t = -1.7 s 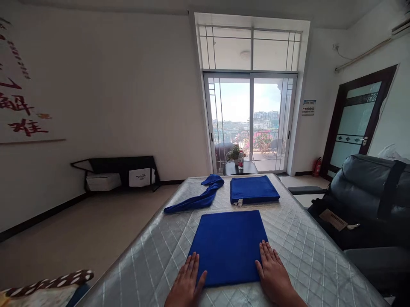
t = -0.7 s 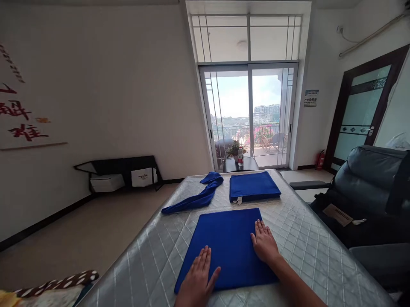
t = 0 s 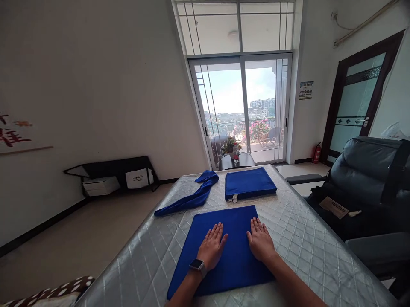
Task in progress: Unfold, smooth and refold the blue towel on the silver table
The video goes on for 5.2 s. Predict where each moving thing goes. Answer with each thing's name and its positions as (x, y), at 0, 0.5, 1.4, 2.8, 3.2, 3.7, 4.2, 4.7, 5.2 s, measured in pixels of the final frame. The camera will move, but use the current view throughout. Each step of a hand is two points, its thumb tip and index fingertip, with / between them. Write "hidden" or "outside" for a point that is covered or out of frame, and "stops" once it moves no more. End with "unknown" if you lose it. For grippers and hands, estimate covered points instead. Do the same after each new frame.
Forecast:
left hand: (225, 238)/(225, 226) (201, 238)/(198, 228) (203, 237)/(197, 228) (250, 222)/(249, 213) (241, 218)/(238, 211) (207, 221)/(203, 214) (207, 220)/(202, 214) (207, 221)/(203, 214) (210, 219)/(206, 212)
right hand: (249, 232)/(251, 220) (248, 233)/(251, 220) (245, 226)/(249, 216) (248, 219)/(248, 208) (245, 217)/(249, 207) unknown

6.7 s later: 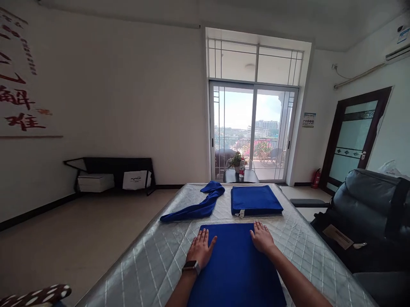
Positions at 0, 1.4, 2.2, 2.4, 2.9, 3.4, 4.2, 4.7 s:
left hand: (215, 239)/(207, 231) (256, 231)/(250, 224) (217, 231)/(210, 224) (218, 231)/(211, 224) (218, 232)/(211, 224) (228, 231)/(221, 223) (218, 246)/(214, 237) (212, 248)/(207, 238)
right hand: (252, 233)/(255, 224) (256, 233)/(256, 223) (253, 232)/(256, 223) (254, 232)/(256, 223) (253, 243)/(257, 232) (254, 243)/(258, 231) (255, 243)/(258, 231) (256, 246)/(259, 234)

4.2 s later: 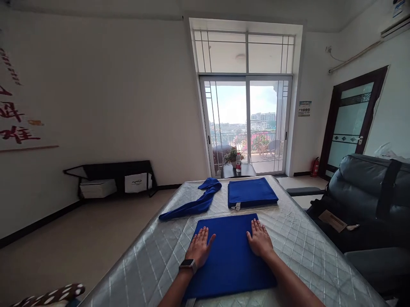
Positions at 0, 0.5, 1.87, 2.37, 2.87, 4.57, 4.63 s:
left hand: (214, 238)/(210, 230) (208, 240)/(203, 231) (219, 251)/(214, 239) unknown
right hand: (248, 232)/(253, 221) (250, 235)/(252, 223) (252, 247)/(255, 233) (252, 247)/(255, 233) (254, 274)/(258, 254) stops

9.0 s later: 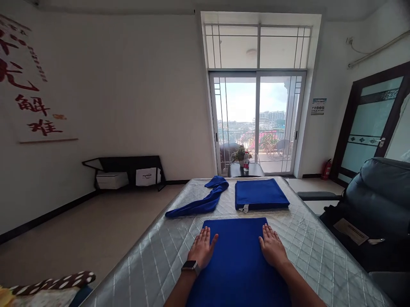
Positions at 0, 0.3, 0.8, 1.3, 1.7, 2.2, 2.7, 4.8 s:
right hand: (261, 239)/(264, 227) (260, 236)/(262, 225) (258, 230)/(260, 219) (259, 230)/(261, 219) (262, 233)/(260, 220) (259, 229)/(261, 219) stops

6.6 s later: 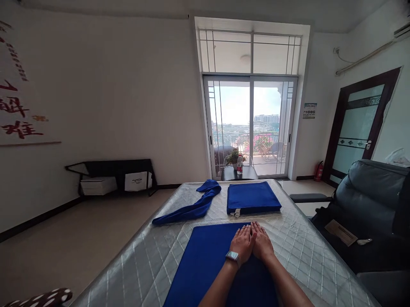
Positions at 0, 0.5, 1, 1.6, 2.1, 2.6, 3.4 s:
left hand: (253, 236)/(252, 226) (232, 235)/(229, 226) unknown
right hand: (252, 237)/(251, 224) (249, 234)/(252, 223) (249, 234)/(252, 224) (249, 235)/(251, 224) (247, 251)/(251, 237) stops

